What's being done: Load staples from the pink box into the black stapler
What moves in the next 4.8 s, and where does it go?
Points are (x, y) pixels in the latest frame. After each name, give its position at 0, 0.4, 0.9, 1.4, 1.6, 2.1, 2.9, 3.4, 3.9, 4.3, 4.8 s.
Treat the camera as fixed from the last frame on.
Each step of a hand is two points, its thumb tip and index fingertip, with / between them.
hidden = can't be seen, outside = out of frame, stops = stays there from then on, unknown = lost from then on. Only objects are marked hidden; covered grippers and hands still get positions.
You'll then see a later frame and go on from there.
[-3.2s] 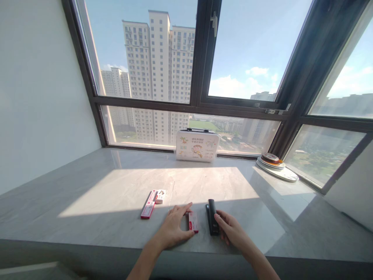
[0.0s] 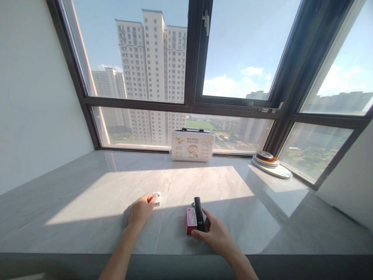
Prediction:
small white printed box: (157, 198) (183, 203) (185, 202) (186, 202) (186, 202) (188, 205) (187, 205) (189, 207) (187, 205) stops
left hand: (156, 194)/(153, 204) (183, 200)/(180, 211) (184, 199)/(182, 210) (184, 201)/(183, 212) (182, 199)/(180, 211) (186, 200)/(185, 211) (185, 213)/(182, 222) unknown
right hand: (195, 232)/(199, 211) (195, 233)/(196, 221) (194, 238)/(194, 219) (194, 234)/(193, 218) (195, 235)/(193, 220) (194, 235)/(193, 222) (195, 237)/(194, 223) (193, 236)/(192, 218) (193, 237)/(194, 221) stops

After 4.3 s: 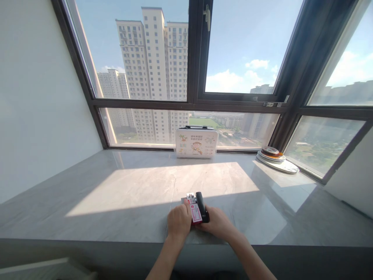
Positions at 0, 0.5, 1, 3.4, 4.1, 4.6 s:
black stapler: (202, 207) (201, 207) (201, 207) (237, 195) stops
pink staple box: (196, 223) (196, 223) (196, 223) (232, 206) stops
pink staple box: (196, 212) (195, 212) (195, 212) (231, 198) stops
small white printed box: (191, 198) (191, 199) (191, 198) (226, 187) stops
right hand: (200, 227)/(200, 214) (200, 226)/(200, 214) (199, 228)/(199, 213) (241, 210)/(244, 197) (201, 209)/(199, 200) (207, 194)/(211, 184)

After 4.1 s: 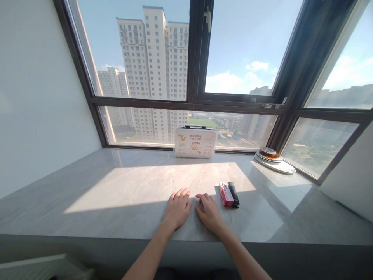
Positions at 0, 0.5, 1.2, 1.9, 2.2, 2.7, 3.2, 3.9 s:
right hand: (199, 207)/(197, 198) (205, 193)/(209, 183) (206, 194)/(210, 185) (201, 198)/(204, 188) stops

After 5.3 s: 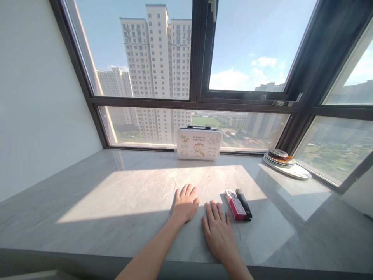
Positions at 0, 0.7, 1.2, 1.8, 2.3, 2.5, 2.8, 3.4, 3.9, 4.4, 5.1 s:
left hand: (198, 199)/(197, 187) (198, 191)/(198, 182) (199, 187)/(198, 179) (198, 188)/(198, 179) (198, 188)/(198, 180) (198, 189)/(198, 180) (198, 189)/(197, 181) (200, 192)/(197, 182) (201, 193)/(197, 184) (190, 180)/(191, 178) (165, 189)/(170, 181)

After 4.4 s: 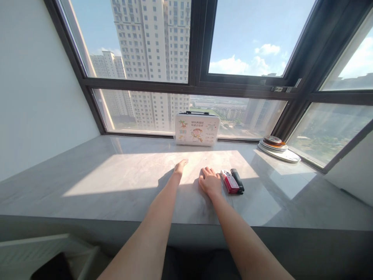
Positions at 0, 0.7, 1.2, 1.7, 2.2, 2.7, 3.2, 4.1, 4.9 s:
black stapler: (237, 180) (237, 180) (237, 180) (237, 181) (211, 188) (213, 190) (212, 191) (205, 187) (210, 189)
pink staple box: (233, 191) (233, 191) (233, 191) (233, 191) (204, 198) (189, 192) (189, 192) (202, 203) (203, 203)
pink staple box: (232, 184) (232, 184) (232, 184) (232, 184) (203, 188) (179, 180) (164, 192) (158, 196) (158, 196)
small white printed box: (226, 174) (226, 174) (226, 174) (226, 174) (203, 176) (201, 173) stops
left hand: (188, 160)/(189, 159) (165, 167)/(169, 161) (197, 183)/(197, 175) (201, 198)/(200, 185) (202, 186)/(196, 180) (184, 182)/(182, 178) (166, 194)/(165, 188) (203, 212)/(200, 194) (194, 211)/(195, 203)
right hand: (203, 177)/(202, 170) (205, 177)/(204, 171) (202, 186)/(199, 181) (242, 176)/(240, 179) (214, 185)/(210, 192) (215, 187)/(213, 190) (212, 190)/(214, 189) (206, 190)/(202, 183) (217, 193)/(217, 201)

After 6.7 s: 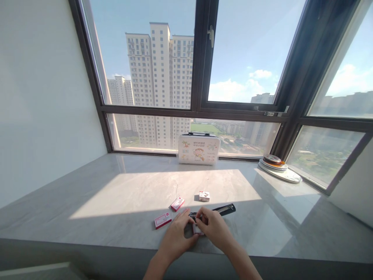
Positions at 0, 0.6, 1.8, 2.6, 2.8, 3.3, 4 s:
black stapler: (214, 212) (214, 212) (198, 211) (207, 212) (208, 211) (206, 212) (218, 207)
pink staple box: (197, 228) (207, 229) (205, 229) (166, 230) (168, 228) (177, 219) hidden
pink staple box: (178, 203) (178, 203) (178, 203) (178, 203) (178, 203) (180, 202) (197, 196)
left hand: (196, 237)/(196, 225) (192, 227)/(191, 236) (204, 228)/(202, 226) (171, 232)/(167, 229) (171, 231)/(168, 222) (182, 219)/(181, 196) (198, 204)/(196, 192)
right hand: (199, 221)/(198, 222) (216, 220)/(220, 235) (197, 215)/(200, 210) (206, 213)/(209, 209) (206, 213)/(209, 209) (206, 214)/(209, 210) (219, 208)/(221, 207)

